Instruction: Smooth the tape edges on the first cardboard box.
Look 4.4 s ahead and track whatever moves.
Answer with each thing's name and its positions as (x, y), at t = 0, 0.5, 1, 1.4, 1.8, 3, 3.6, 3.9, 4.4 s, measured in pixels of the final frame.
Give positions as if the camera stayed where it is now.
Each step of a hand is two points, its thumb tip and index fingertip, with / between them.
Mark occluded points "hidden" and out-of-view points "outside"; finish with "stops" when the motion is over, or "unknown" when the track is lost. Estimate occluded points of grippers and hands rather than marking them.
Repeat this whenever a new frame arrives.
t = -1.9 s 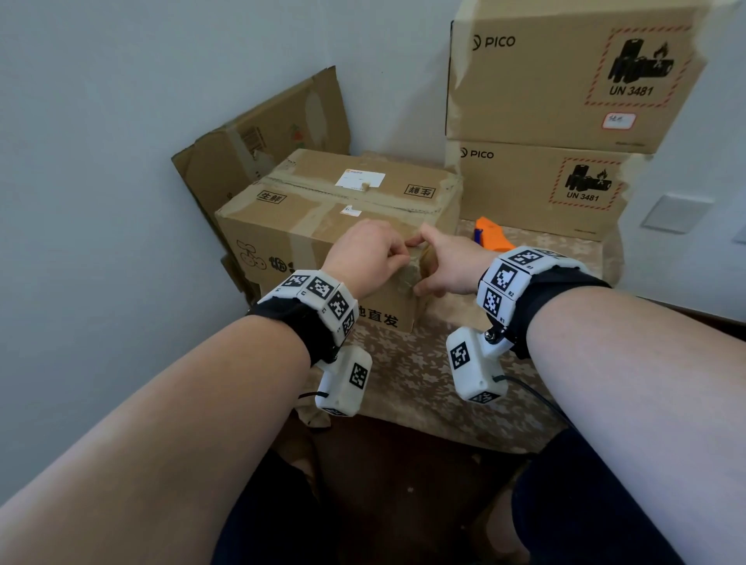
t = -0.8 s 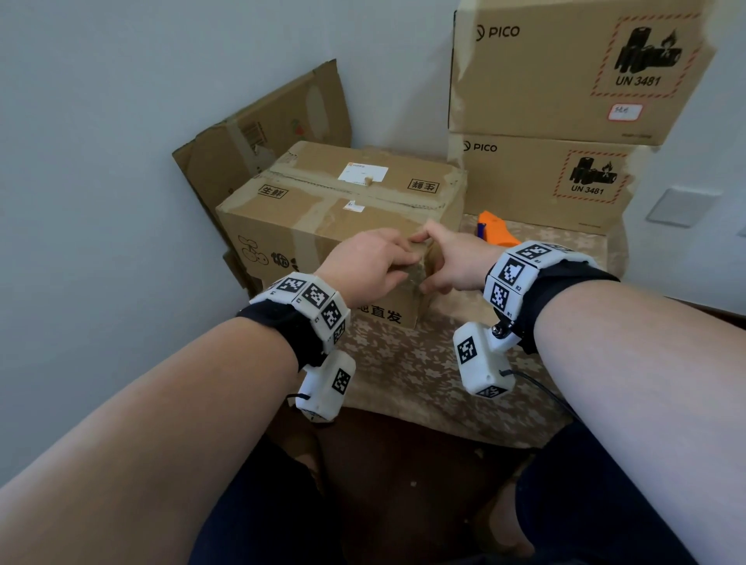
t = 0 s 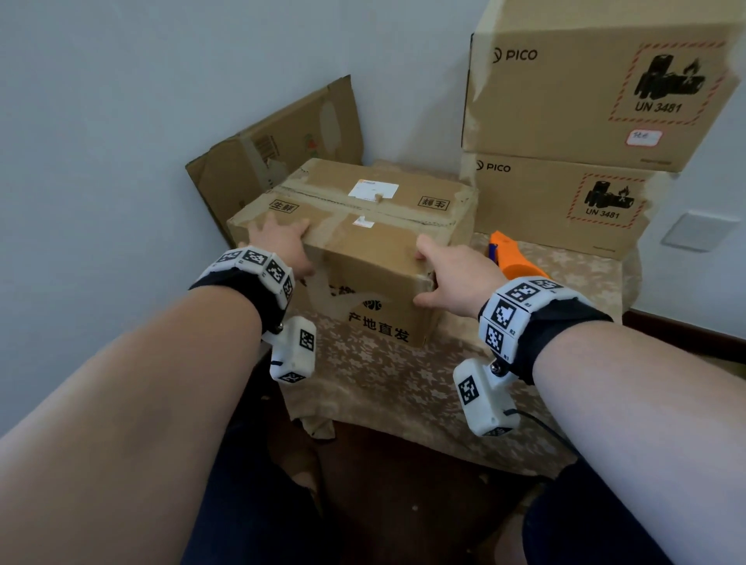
taped cardboard box with white label: (353, 239) (347, 238) (351, 239) (360, 254) (373, 245) (401, 256) (400, 249) (399, 242) (400, 234)
left hand: (314, 272)/(310, 220) (296, 274)/(290, 239) (297, 290)/(276, 249) (334, 298)/(324, 277) (368, 260)/(376, 244) (354, 313)/(331, 256) (419, 309)/(409, 246) (439, 280)/(404, 237) (439, 285)/(405, 226)
right hand: (413, 296)/(421, 261) (440, 261)/(422, 238) (460, 249)/(458, 211) (405, 251)/(414, 221) (391, 298)/(406, 248) (488, 275)/(456, 244) (467, 297)/(448, 235) (465, 295)/(448, 234) (480, 287)/(472, 212)

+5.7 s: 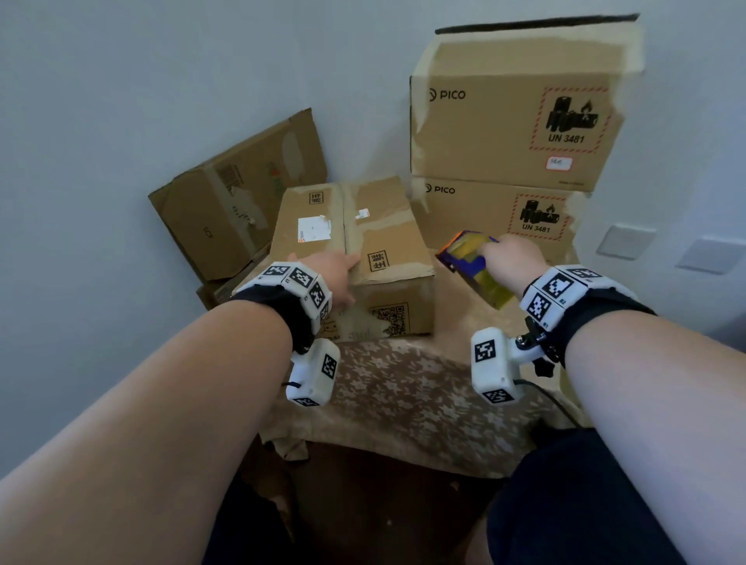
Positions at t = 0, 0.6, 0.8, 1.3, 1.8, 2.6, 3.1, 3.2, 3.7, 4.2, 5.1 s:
taped cardboard box with white label: (352, 256) (346, 262) (346, 262) (346, 262) (346, 262) (346, 262) (346, 262) (346, 262) (346, 262) (346, 262) (340, 236)
orange and blue tape dispenser: (478, 266) (394, 219) (381, 218) (358, 219) (372, 235) (338, 267) (335, 267) (334, 268) (341, 263) (327, 269) (321, 287)
left hand: (353, 301)/(358, 256) (310, 191)/(335, 229) (294, 189)/(319, 212) (276, 216)/(282, 216) (224, 223)/(232, 240) (238, 287)/(242, 308) (236, 292)/(242, 310) (240, 294)/(243, 310) (262, 303)/(269, 310) (277, 307)/(280, 314) (274, 327)/(274, 329)
right hand: (496, 255)/(489, 267) (420, 159)/(423, 187) (409, 155)/(412, 181) (373, 148)/(381, 193) (372, 177)/(388, 201) (323, 218)/(355, 235) (321, 220)/(350, 236) (321, 222)/(351, 238) (332, 213)/(351, 226) (314, 302)/(325, 229) (326, 298)/(277, 309)

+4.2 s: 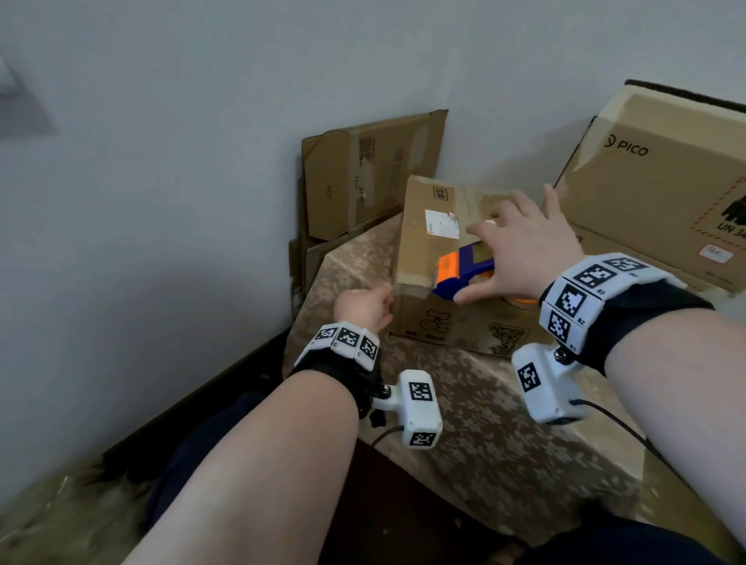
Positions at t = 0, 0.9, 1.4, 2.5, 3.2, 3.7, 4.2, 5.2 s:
taped cardboard box with white label: (469, 262) (463, 244) (461, 248) (467, 257) (456, 247) (455, 249) (456, 248) (437, 239)
orange and blue tape dispenser: (484, 275) (472, 288) (471, 271) (486, 253) (484, 241) (504, 253) (535, 263) (495, 250)
left hand: (389, 289)/(393, 297) (377, 306)/(369, 308) (384, 241)/(398, 270) (411, 287)/(425, 252) (394, 269)/(404, 235) (389, 262)/(418, 225) (389, 266)/(420, 228) (419, 284)/(433, 224)
right hand: (451, 300)/(471, 234) (451, 300)/(393, 292) (454, 283)/(401, 274) (466, 272)/(474, 207) (499, 197)/(499, 206) (516, 212)/(509, 229) (540, 224)/(540, 246) (500, 210)/(495, 235)

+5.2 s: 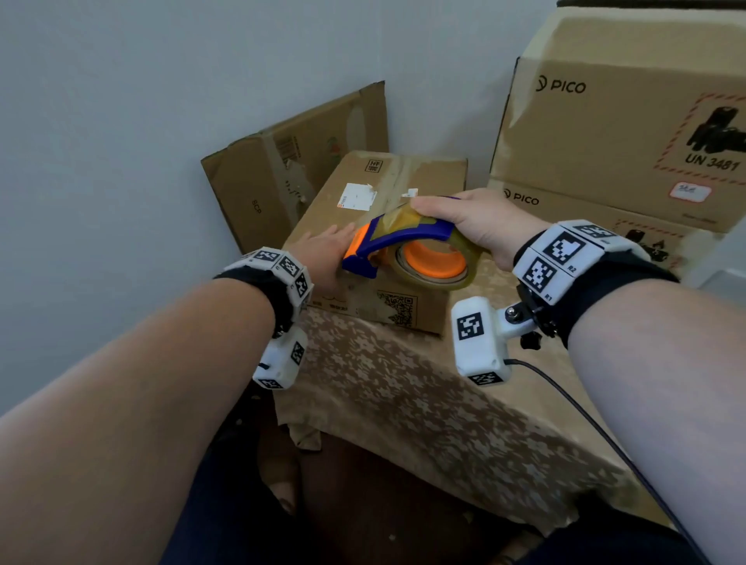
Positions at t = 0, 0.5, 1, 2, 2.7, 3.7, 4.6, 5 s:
taped cardboard box with white label: (379, 233) (380, 233) (387, 232) (355, 226) (371, 227) (378, 227) (385, 225) (380, 225)
orange and blue tape dispenser: (414, 247) (424, 247) (471, 259) (423, 262) (479, 268) (479, 280) (493, 298) (487, 282)
left hand: (356, 291)/(363, 222) (349, 299)/(364, 223) (359, 299)/(359, 223) (362, 308)/(376, 229) (366, 302)/(372, 221) (397, 310)/(406, 229) (416, 261)/(395, 223) (413, 261)/(389, 221)
right hand: (403, 202)/(416, 227) (418, 204)/(435, 229) (468, 218)/(485, 240) (426, 228)/(440, 254) (483, 230)/(499, 255) (491, 248)/(495, 276) (488, 261)/(513, 289) (483, 240)/(506, 251)

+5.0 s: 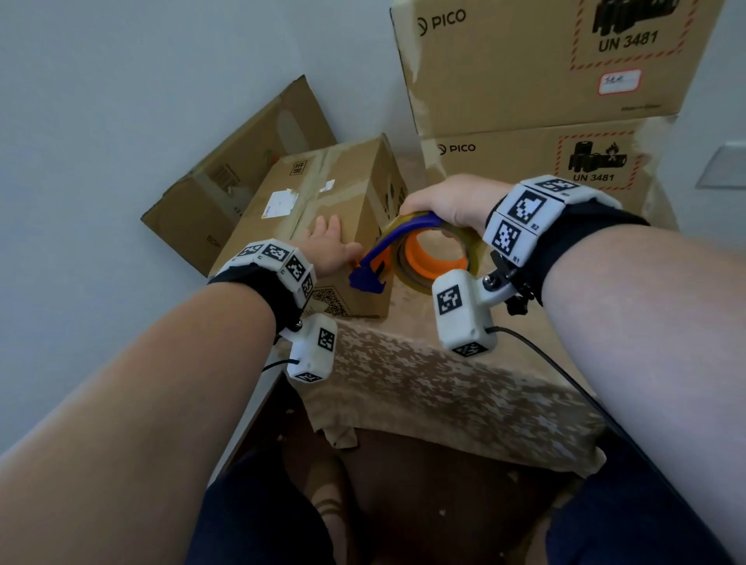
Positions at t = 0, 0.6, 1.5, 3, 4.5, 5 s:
taped cardboard box with white label: (317, 225) (315, 224) (301, 231) (298, 238) (317, 235) (319, 236)
orange and blue tape dispenser: (417, 253) (443, 259) (461, 288) hidden (447, 275) (447, 275)
left hand: (359, 251)/(330, 217) (358, 257)/(329, 217) (356, 293)/(337, 216) (347, 253)/(347, 223) (283, 324)/(288, 252) (289, 304)/(285, 256)
right hand: (401, 212)/(423, 216) (431, 214)/(443, 233) (419, 255)/(431, 244) (357, 250)/(362, 233) (291, 286)/(307, 270) (287, 286)/(303, 265)

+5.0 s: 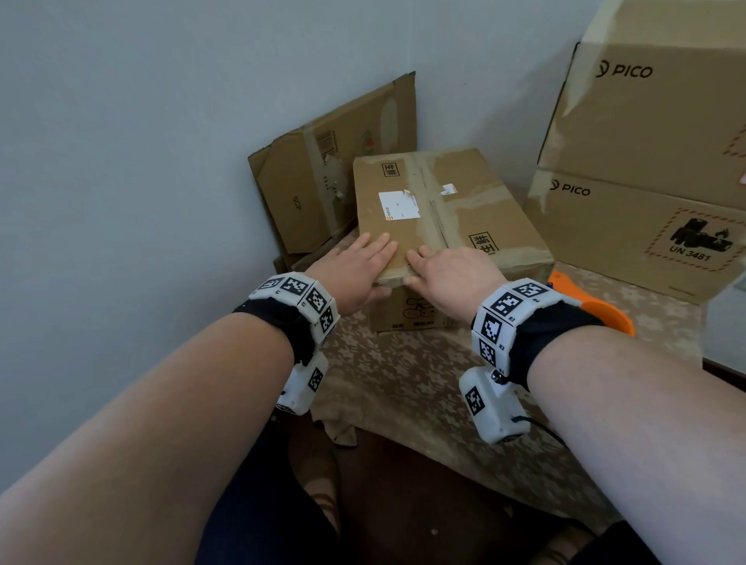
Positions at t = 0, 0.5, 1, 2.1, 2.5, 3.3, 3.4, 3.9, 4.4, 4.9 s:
taped cardboard box with white label: (443, 231) (443, 231) (437, 237) (437, 236) (439, 235) (447, 234) (449, 232) (453, 233) (459, 232) (450, 231)
left hand: (390, 289)/(393, 239) (392, 285)/(398, 242) (384, 288)/(377, 242) (437, 282)/(421, 246) (438, 293)/(418, 253) (482, 278)/(438, 239) (483, 281)/(437, 244) (512, 276)/(480, 225) (511, 281)/(483, 226) (481, 279)/(459, 230)
right hand: (401, 271)/(410, 254) (399, 270)/(409, 253) (430, 237)/(437, 230) (440, 277)/(437, 244) (443, 285)/(436, 243) (492, 295)/(487, 236) (491, 285)/(490, 235) (520, 281)/(509, 240) stops

